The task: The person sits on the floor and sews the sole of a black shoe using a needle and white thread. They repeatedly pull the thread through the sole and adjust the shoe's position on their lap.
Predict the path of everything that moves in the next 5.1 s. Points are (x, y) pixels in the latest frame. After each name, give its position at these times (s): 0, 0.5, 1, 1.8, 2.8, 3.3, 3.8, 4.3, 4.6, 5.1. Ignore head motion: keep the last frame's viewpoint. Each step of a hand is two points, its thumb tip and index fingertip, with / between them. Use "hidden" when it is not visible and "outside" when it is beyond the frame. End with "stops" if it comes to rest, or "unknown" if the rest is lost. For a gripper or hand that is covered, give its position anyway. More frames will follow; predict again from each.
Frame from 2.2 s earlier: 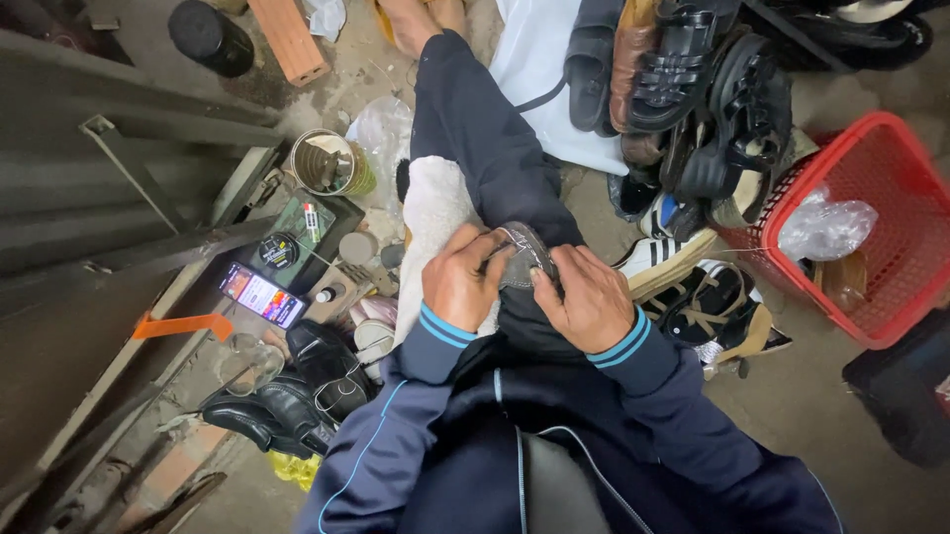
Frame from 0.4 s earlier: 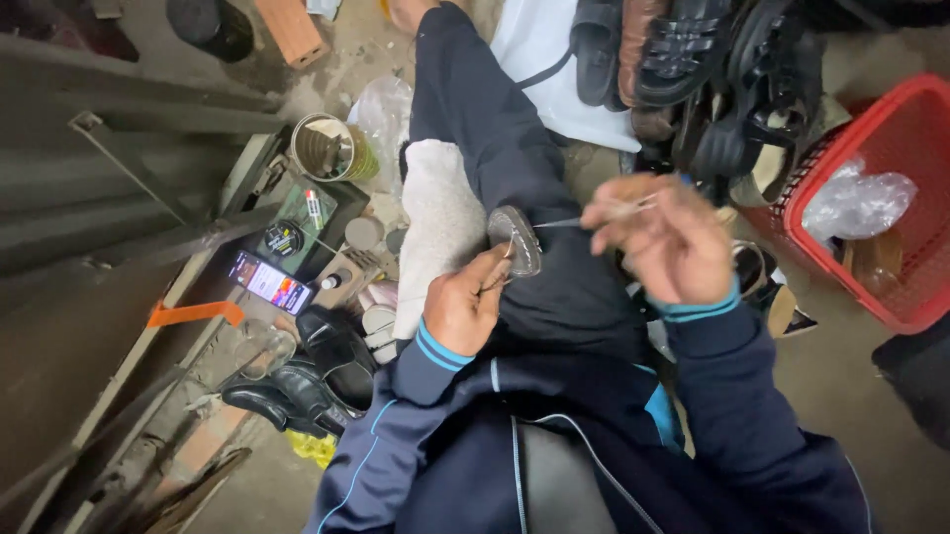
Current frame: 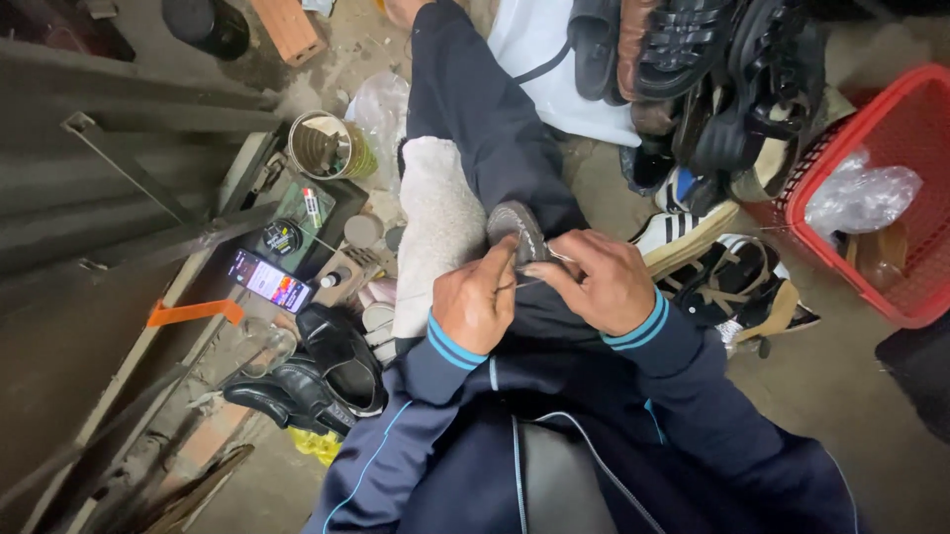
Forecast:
dark shoe sole with white stitching: (517, 237) (532, 224) (530, 220) (511, 235) (485, 232) (484, 234) (485, 248) (467, 244) stops
sewing awl needle: (509, 252) (518, 233) (521, 221) (491, 232) (475, 229) (468, 234) (457, 247) (387, 273) (404, 290) (411, 283)
white thread: (554, 255) (527, 213) (527, 213) hidden (512, 228) (502, 226) (467, 241) (492, 247) (492, 254) (471, 243)
left hand: (506, 263)/(516, 241) (504, 262)/(517, 228) (516, 255)/(531, 227) (480, 248)/(510, 235) (469, 232)/(470, 233) (467, 231)/(468, 237) (473, 250)/(436, 266) (404, 272)/(378, 297) (425, 269)/(421, 299) (430, 270)/(417, 264)
right hand: (533, 263)/(548, 254) (554, 233)/(569, 225) (558, 229)/(564, 220) (517, 259)/(534, 236) (540, 238)/(523, 250) (519, 241)/(498, 200) (516, 242)/(472, 218) (526, 263)/(505, 223) (530, 273)/(499, 271) (490, 267)/(513, 267)

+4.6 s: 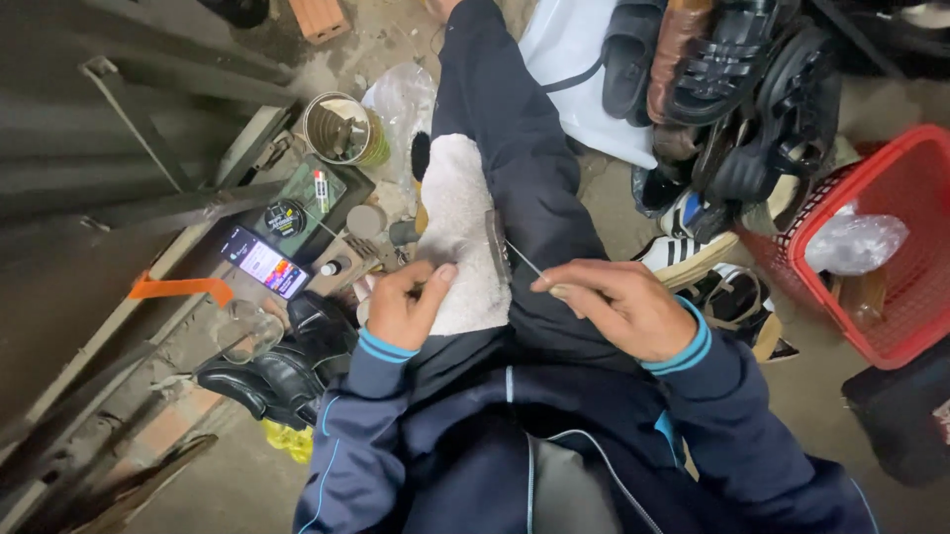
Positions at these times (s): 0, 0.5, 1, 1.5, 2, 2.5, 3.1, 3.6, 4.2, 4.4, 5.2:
dark shoe sole with white stitching: (499, 248) (499, 248) (521, 242) (501, 248) (501, 248) (501, 248) (521, 235) (528, 237) (514, 242) (497, 245) (497, 245)
sewing awl needle: (422, 288) (433, 281) (479, 272) (419, 250) (429, 256) (438, 261) (507, 312) (501, 243) (295, 407) (319, 387) (452, 274)
white thread: (524, 260) (507, 247) (510, 246) (543, 244) (527, 256) (525, 234) (521, 253) (516, 224) (403, 302) (515, 243) (532, 225)
left hand: (447, 268)/(437, 298) (455, 270)/(440, 263) (484, 275)/(477, 299) (443, 240)/(441, 253) (475, 246)/(484, 208) (459, 248)/(451, 259) (526, 279)/(502, 313) (513, 238)/(512, 233) (309, 386)/(308, 418) (315, 405)/(299, 401) (469, 269)/(474, 257)
right hand: (565, 283)/(533, 278) (528, 273)/(551, 275) (541, 247)/(540, 217) (584, 243)/(594, 272) (579, 268)/(565, 279) (555, 238)/(566, 209) (536, 253)/(552, 228) (538, 263)/(557, 243) (513, 268)/(531, 248) (540, 257)/(571, 280) (571, 222)/(571, 231)

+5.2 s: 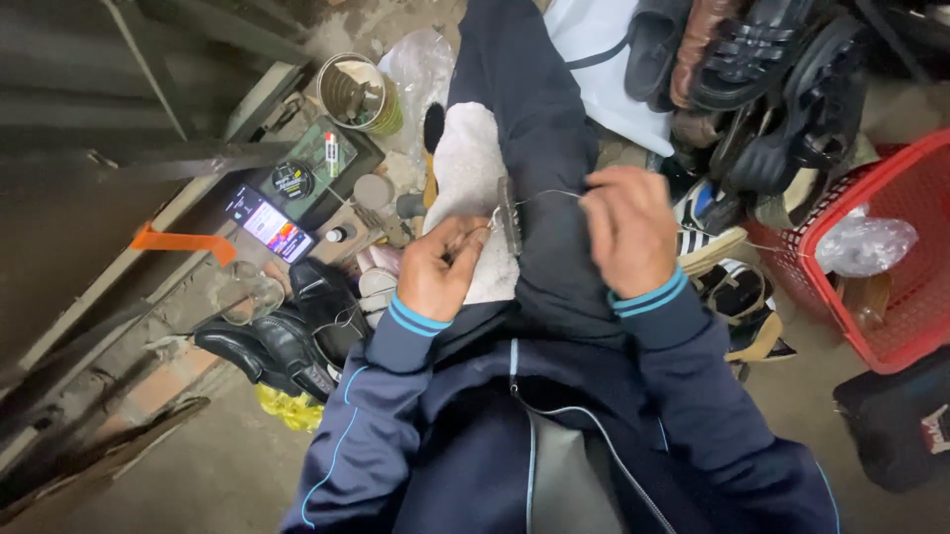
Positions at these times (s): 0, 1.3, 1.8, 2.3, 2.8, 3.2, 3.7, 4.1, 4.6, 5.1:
dark shoe sole with white stitching: (509, 217) (538, 212) (551, 209) (631, 203) (606, 247) (556, 239) (535, 241) (575, 255) (621, 333) (570, 332)
sewing awl needle: (463, 240) (516, 238) (510, 246) (461, 255) (474, 253) (449, 251) (430, 246) (438, 276) (453, 331) (413, 264)
white thread: (549, 193) (552, 241) (542, 218) (614, 196) (627, 207) (545, 203) (493, 183) (522, 181) (549, 251) (528, 201)
left hand: (480, 236)/(486, 224) (528, 236)/(537, 217) (521, 247)/(526, 225) (472, 249)/(475, 236) (484, 246)/(484, 235) (463, 245)/(467, 239) (443, 245)/(452, 258) (341, 289)/(348, 271) (476, 334)/(487, 308) (458, 271)/(456, 218)
right hand: (588, 193)/(587, 204) (543, 246)/(576, 255) (565, 232)/(586, 222) (688, 269)/(683, 282) (673, 318)/(663, 333) (611, 244)/(622, 256) (568, 232)/(605, 263) (626, 250)/(661, 280) (726, 363)/(751, 381) (691, 344)/(659, 331)

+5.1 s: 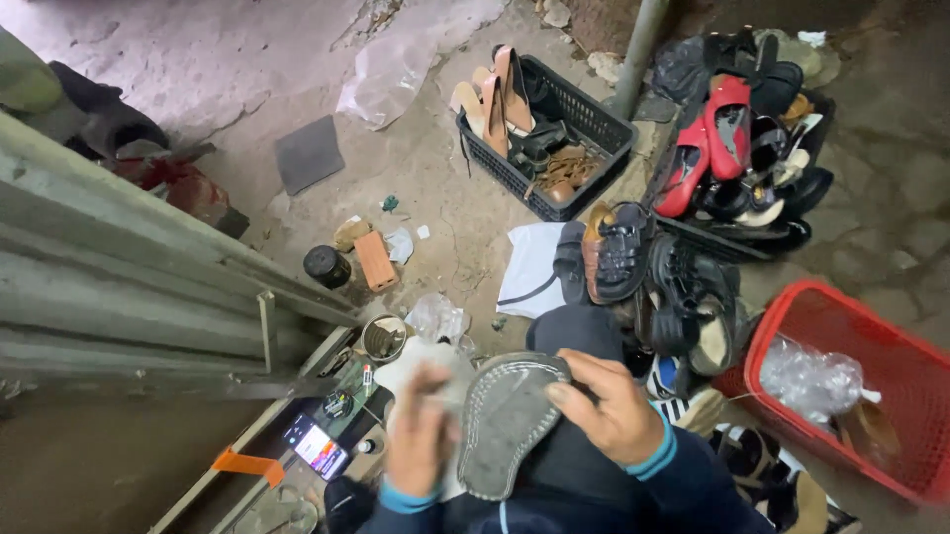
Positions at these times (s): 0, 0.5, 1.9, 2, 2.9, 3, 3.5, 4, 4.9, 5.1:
dark shoe sole with white stitching: (508, 418) (565, 347) (505, 354) (507, 349) (508, 339) (508, 338) (496, 348) (485, 355) stops
sewing awl needle: (412, 407) (386, 365) (479, 343) (484, 337) (498, 323) (499, 323) (473, 335) (470, 334) (474, 338) (455, 352)
white thread: (491, 362) (476, 338) (469, 334) (469, 334) (469, 334) (469, 334) (469, 334) (507, 333) (491, 338) (491, 339)
left hand: (440, 403)/(438, 371) (397, 349)/(397, 343) (463, 369)/(472, 349) (464, 364)/(474, 342) (483, 344)/(496, 329) (483, 343)/(496, 329) (454, 351)/(475, 338) (438, 351)/(463, 338) (472, 341)/(468, 350) (474, 357)/(439, 369)
right hand: (551, 384)/(549, 394) (592, 331)/(607, 334) (520, 340)/(544, 359) (523, 340)/(548, 359) (533, 342)/(541, 347) (531, 341)/(539, 344) (494, 353)/(518, 355) (536, 320)/(539, 326) (501, 337)/(488, 320) (505, 335)/(495, 303)

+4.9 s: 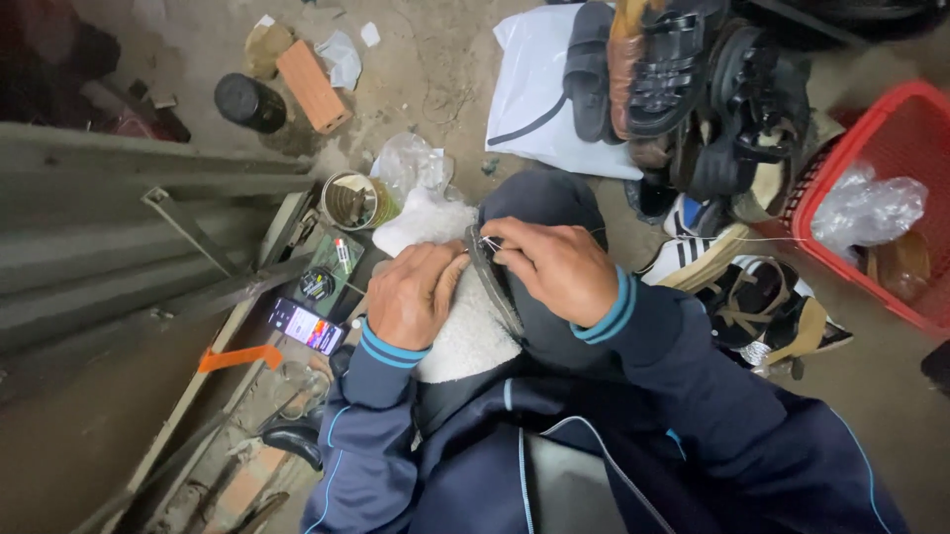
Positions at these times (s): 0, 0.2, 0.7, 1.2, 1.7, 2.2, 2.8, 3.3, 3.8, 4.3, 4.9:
dark shoe sole with white stitching: (491, 280) (491, 284) (490, 285) (491, 280) (501, 277) (504, 278) (500, 279) (504, 276) (504, 276) (506, 270) (521, 268)
sewing awl needle: (468, 249) (444, 262) (407, 284) (458, 261) (461, 330) (474, 255) (223, 473) (380, 320) (464, 275) (475, 277) (480, 264)
white thread: (491, 243) (491, 244) (517, 261) (478, 239) (480, 272) (488, 242) (363, 346) (535, 235) (535, 231) (496, 257) (504, 249)
left hand: (466, 256)/(462, 263) (470, 269)/(425, 285) (394, 264)/(431, 298) (470, 257)/(471, 246) (482, 298)/(467, 337) (483, 260)/(477, 252) (174, 478)/(211, 488) (404, 304)/(385, 273) (468, 278)/(474, 254) (484, 277)/(491, 256) (459, 291)/(470, 263)
right hand: (505, 246)/(486, 221) (513, 249)/(495, 203) (554, 285)/(534, 295) (494, 275)/(509, 253) (502, 266)/(507, 245) (515, 261)/(520, 243) (508, 271)/(515, 246) (595, 225)/(609, 217) (566, 229)/(594, 258) (505, 291)/(518, 260) (540, 264)/(569, 281)

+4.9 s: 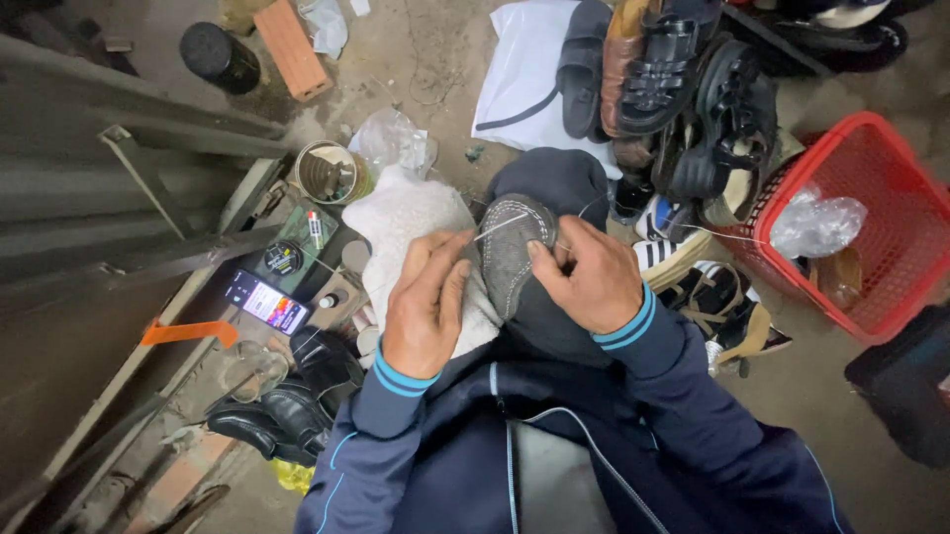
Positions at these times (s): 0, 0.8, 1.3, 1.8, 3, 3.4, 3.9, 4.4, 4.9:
dark shoe sole with white stitching: (514, 248) (519, 240) (505, 247) (484, 260) (482, 260) (489, 263) (489, 263) (488, 258) (497, 256)
sewing awl needle: (482, 234) (522, 227) (473, 235) (463, 227) (444, 246) (400, 270) (442, 257) (448, 278) (460, 246)
white thread: (505, 223) (471, 233) (471, 233) (537, 211) (492, 230) (467, 240) (494, 233) (472, 249) (476, 226)
left hand: (459, 260)/(472, 232) (495, 266)/(516, 238) (464, 266)/(491, 245) (427, 256)/(455, 239) (454, 254)/(431, 260) (416, 265)/(398, 287) (453, 258)/(446, 243) (464, 272)/(461, 283) (461, 235)/(458, 236)
right hand: (535, 244)/(562, 263) (544, 238)/(561, 249) (519, 248)/(535, 253) (597, 187)/(609, 192) (511, 235)/(500, 192) (521, 251)/(497, 253) (539, 261)/(522, 257) (490, 260)/(497, 204) (505, 257)/(516, 228)

